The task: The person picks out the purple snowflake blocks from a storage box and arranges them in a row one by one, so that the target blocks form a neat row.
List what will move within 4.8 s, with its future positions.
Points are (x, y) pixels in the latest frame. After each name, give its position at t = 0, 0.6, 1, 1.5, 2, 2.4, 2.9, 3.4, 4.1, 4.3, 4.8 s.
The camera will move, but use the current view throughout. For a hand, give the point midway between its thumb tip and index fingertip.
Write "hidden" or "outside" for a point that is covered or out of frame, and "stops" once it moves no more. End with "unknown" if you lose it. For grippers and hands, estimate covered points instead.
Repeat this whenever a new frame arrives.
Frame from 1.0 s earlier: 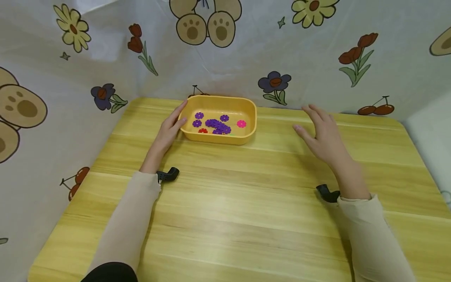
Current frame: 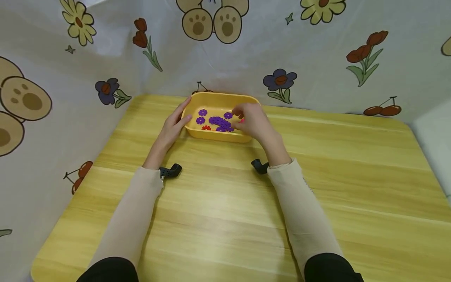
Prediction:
purple snowflake block: hidden hidden (229, 118) (249, 107) (271, 114) (269, 121) stops
purple snowflake block: hidden hidden hidden hidden hidden hidden hidden hidden (224, 121) (228, 116) (250, 108)
right hand: (234, 120) (230, 125) (231, 120) (249, 107) (272, 113) (271, 119) (261, 102) (230, 118) (225, 121) (229, 116) (251, 108)

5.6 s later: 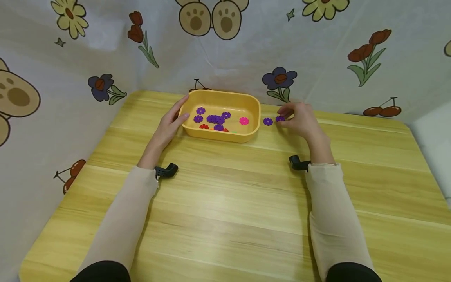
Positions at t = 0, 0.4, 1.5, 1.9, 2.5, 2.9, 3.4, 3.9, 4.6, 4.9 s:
purple snowflake block: hidden hidden hidden hidden (222, 118) (225, 115) (238, 109) (265, 107) (293, 117) (292, 123)
right hand: (282, 119) (283, 111) (227, 109) (219, 118) (219, 119) (224, 116) (238, 109) (266, 106) (294, 116) (294, 121)

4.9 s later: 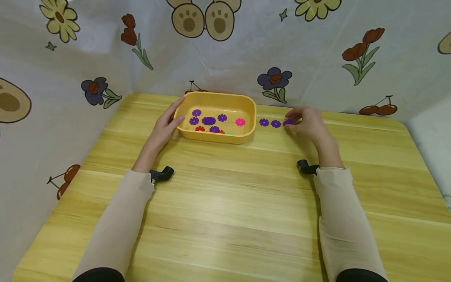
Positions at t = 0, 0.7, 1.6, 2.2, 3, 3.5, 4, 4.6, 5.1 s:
purple snowflake block: hidden hidden hidden (210, 120) (212, 119) (222, 113) (236, 109) (257, 106) (278, 110)
right hand: (290, 121) (283, 108) (231, 104) (209, 120) (212, 119) (223, 114) (237, 109) (259, 105) (280, 110)

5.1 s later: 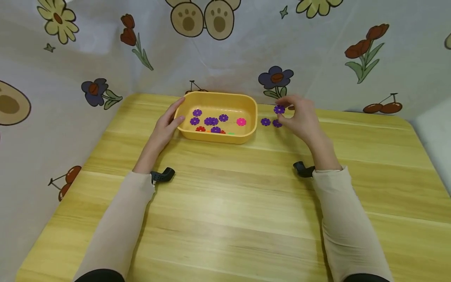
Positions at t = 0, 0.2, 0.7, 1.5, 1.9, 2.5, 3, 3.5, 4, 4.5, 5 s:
purple snowflake block: (279, 109) (287, 112) (301, 120) (300, 125) stops
purple snowflake block: (209, 121) (209, 121) (209, 121) (209, 121) (209, 121) (209, 121) (209, 121) (208, 121) (212, 118) (221, 114) (241, 110)
right hand: (281, 109) (289, 112) (303, 120) (290, 110) (274, 100) (237, 99) (208, 115) (207, 123) (211, 120) (223, 115) (243, 110)

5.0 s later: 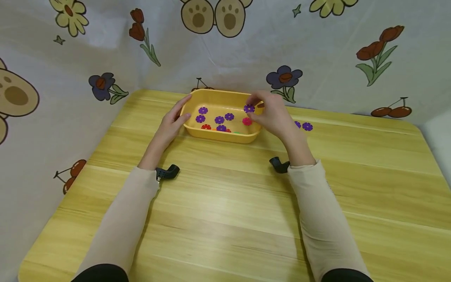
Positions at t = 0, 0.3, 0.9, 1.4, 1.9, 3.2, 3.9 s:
purple snowflake block: (249, 109) (263, 110) (304, 113) (319, 126) hidden (318, 127) (318, 127)
right hand: (251, 109) (265, 110) (306, 113) (321, 126) (312, 117) (230, 116) (220, 128)

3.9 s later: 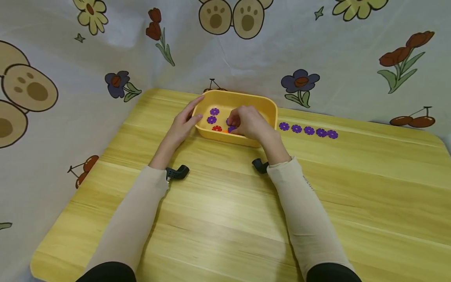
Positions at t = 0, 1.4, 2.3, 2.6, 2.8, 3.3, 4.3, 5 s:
purple snowflake block: (232, 128) (268, 114) (315, 121) (336, 126) (343, 130) (346, 134) stops
right hand: (232, 130) (268, 115) (316, 120) (337, 125) (344, 129) (348, 131) (277, 113) (241, 118)

